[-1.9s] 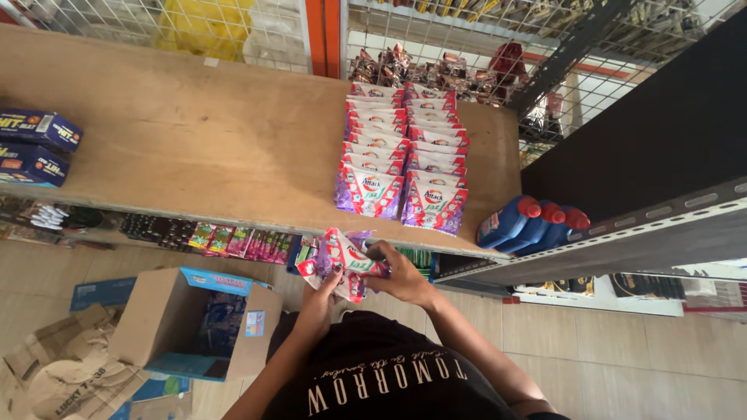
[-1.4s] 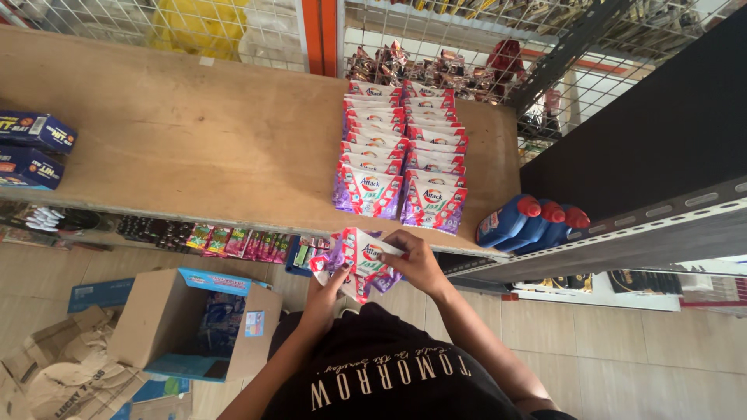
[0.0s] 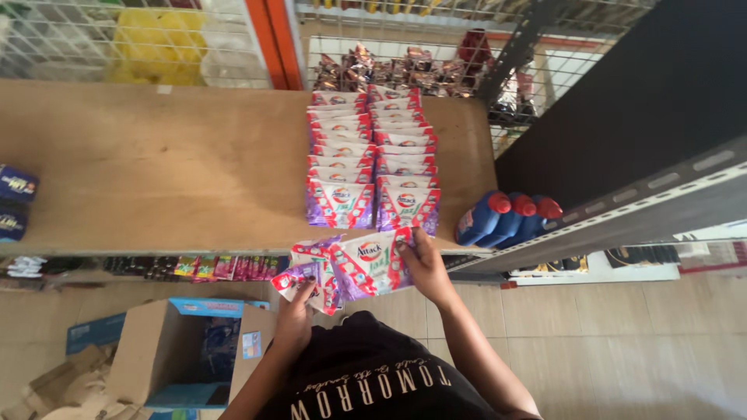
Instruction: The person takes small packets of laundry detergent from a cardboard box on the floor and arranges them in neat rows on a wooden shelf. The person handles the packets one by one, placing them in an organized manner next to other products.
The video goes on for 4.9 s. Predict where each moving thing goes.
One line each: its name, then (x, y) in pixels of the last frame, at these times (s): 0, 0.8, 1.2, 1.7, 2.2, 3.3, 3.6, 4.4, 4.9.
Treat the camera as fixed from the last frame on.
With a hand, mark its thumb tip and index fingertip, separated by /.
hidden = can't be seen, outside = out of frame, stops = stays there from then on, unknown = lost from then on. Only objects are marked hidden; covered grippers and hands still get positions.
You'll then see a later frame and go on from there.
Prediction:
purple and white Attack detergent packet: (372, 264) (356, 268) (334, 262) (286, 263) (272, 282) (356, 260) (357, 206) (348, 214) (347, 207)
purple and white Attack detergent packet: (317, 259) hidden hidden hidden hidden (271, 308) (286, 284) (291, 266) (292, 266)
purple and white Attack detergent packet: (301, 287) (323, 292) (295, 288) (250, 295) (230, 319) (246, 336) (258, 311) (267, 290) (268, 291)
left hand: (309, 285)/(309, 276) (328, 284)/(338, 278) (306, 279)/(309, 269) (259, 287)/(260, 274) (240, 305)/(241, 293) (250, 333)/(253, 321) (264, 306)/(267, 297) (272, 285)/(273, 275) (275, 286)/(276, 276)
right hand: (401, 247)/(400, 232) (382, 258)/(375, 240) (357, 268)/(357, 244) (317, 277)/(314, 260) (304, 295)/(304, 282) (367, 274)/(365, 266) (370, 224)/(382, 213) (326, 250)/(331, 224) (325, 239)/(328, 214)

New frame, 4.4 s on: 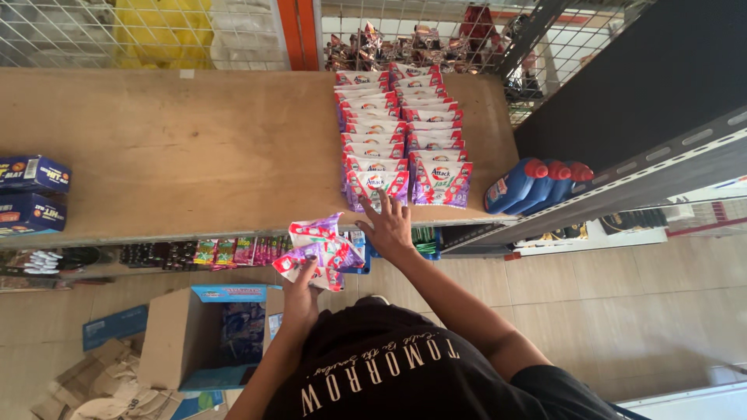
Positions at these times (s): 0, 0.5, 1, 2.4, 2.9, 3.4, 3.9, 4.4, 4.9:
purple and white Attack detergent packet: (328, 240) (328, 241) (348, 246) (374, 247) (373, 250) (384, 239) (396, 225) (441, 193) (441, 182)
purple and white Attack detergent packet: (306, 266) (307, 267) (322, 270) (335, 268) (336, 265) (336, 268) (342, 265) (354, 263) (364, 256)
left hand: (312, 260)/(310, 250) (314, 261)/(311, 252) (324, 283)/(334, 259) (341, 266)/(338, 254) (341, 266)/(342, 254) (342, 268)/(340, 252) (348, 262)/(343, 248) (359, 261)/(355, 252) (369, 256)/(364, 245)
right hand: (358, 224)/(361, 198) (356, 214)/(357, 188) (360, 246)/(361, 231) (387, 239)/(387, 227) (395, 243)/(392, 238) (408, 231)/(405, 226) (423, 221)/(418, 218) (466, 192)/(465, 195) (451, 189)/(473, 169)

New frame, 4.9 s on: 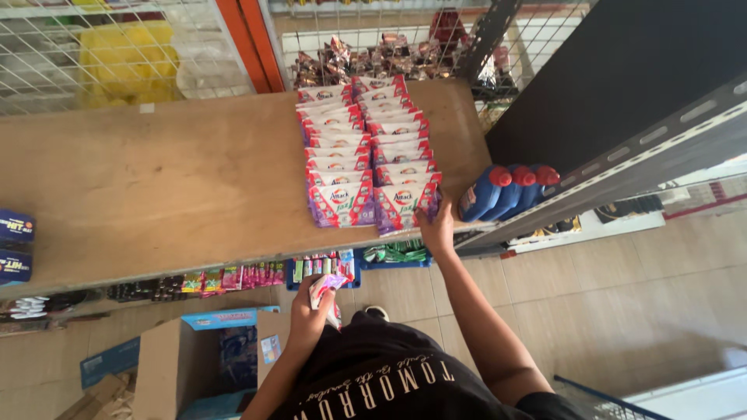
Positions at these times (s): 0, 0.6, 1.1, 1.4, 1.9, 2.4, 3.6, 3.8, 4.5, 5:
purple and white Attack detergent packet: (327, 292) (345, 285) (353, 282) (354, 282) (357, 282) (358, 282) (360, 287) stops
left hand: (331, 291)/(327, 279) (347, 283)/(341, 269) (356, 279)/(348, 267) (356, 279)/(349, 267) (359, 278)/(352, 267) (363, 282)/(355, 271) (362, 287)/(355, 275) stops
right hand: (418, 211)/(439, 189) (415, 216)/(439, 186) (396, 233)/(410, 198) (393, 235)/(397, 202) (394, 236)/(396, 204) (395, 235)/(397, 204) (394, 233)/(396, 203) (395, 232)/(396, 203) (389, 236)/(397, 202) (388, 238)/(397, 203)

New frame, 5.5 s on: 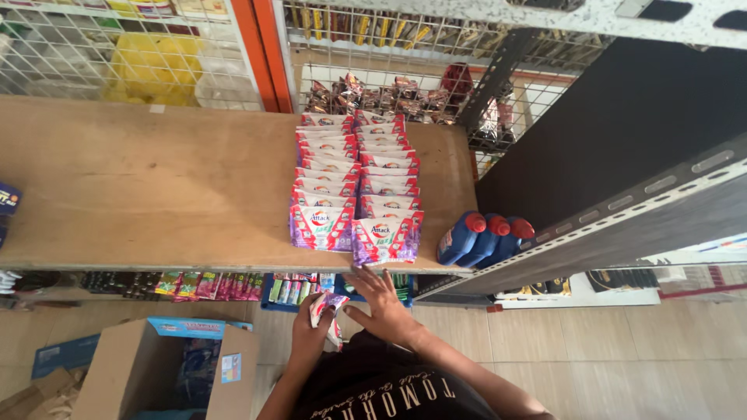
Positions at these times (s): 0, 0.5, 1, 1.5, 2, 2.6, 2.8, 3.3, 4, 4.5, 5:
purple and white Attack detergent packet: (328, 312) (333, 311) (337, 314) (334, 316) (336, 316) (337, 315) (338, 316) (346, 308) (352, 308) (350, 306) (348, 302)
left hand: (329, 311)/(322, 294) (336, 313)/(333, 297) (339, 315)/(336, 299) stops
right hand: (347, 311)/(348, 275) (347, 314)/(340, 290) (345, 315)/(339, 293) unknown

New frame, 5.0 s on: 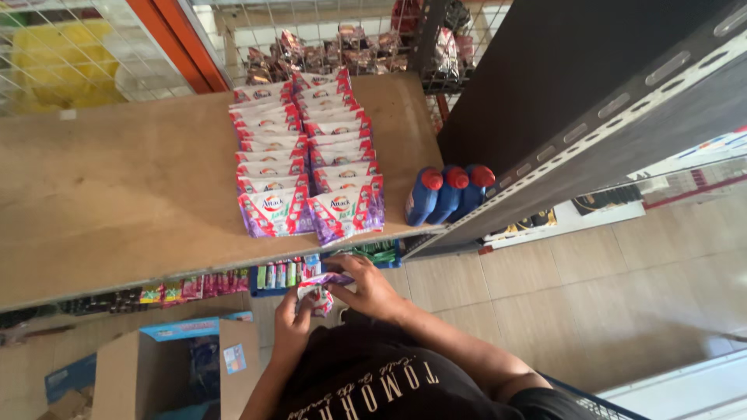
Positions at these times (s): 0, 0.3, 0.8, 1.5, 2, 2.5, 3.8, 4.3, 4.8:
purple and white Attack detergent packet: (321, 289) (324, 290) (326, 293) (325, 291) (328, 284) (327, 284) (326, 275) stops
right hand: (332, 290)/(328, 266) (332, 292)/(327, 272) (333, 291)/(327, 274) (333, 293)/(330, 275) (342, 279)/(339, 264) (341, 280)/(339, 265) (352, 272)/(350, 262) stops

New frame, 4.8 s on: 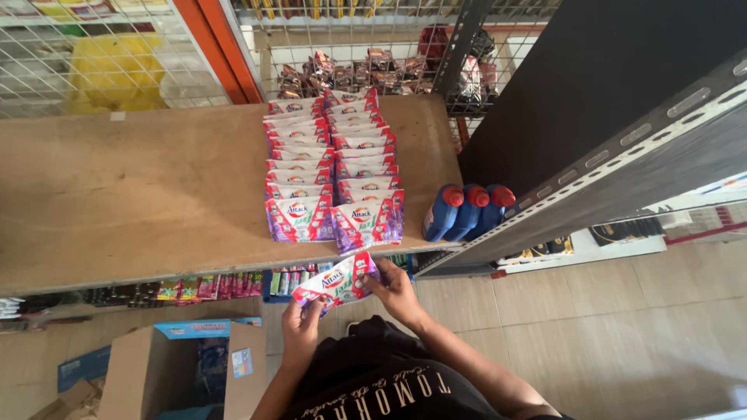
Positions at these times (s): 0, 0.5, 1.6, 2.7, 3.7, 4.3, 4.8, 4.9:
left hand: (319, 301)/(320, 293) (316, 300)/(320, 294) (302, 289)/(305, 282) (302, 292)/(306, 289) (303, 290)/(309, 290) (307, 292)/(308, 281) (320, 294)/(318, 286) (318, 291)/(318, 284)

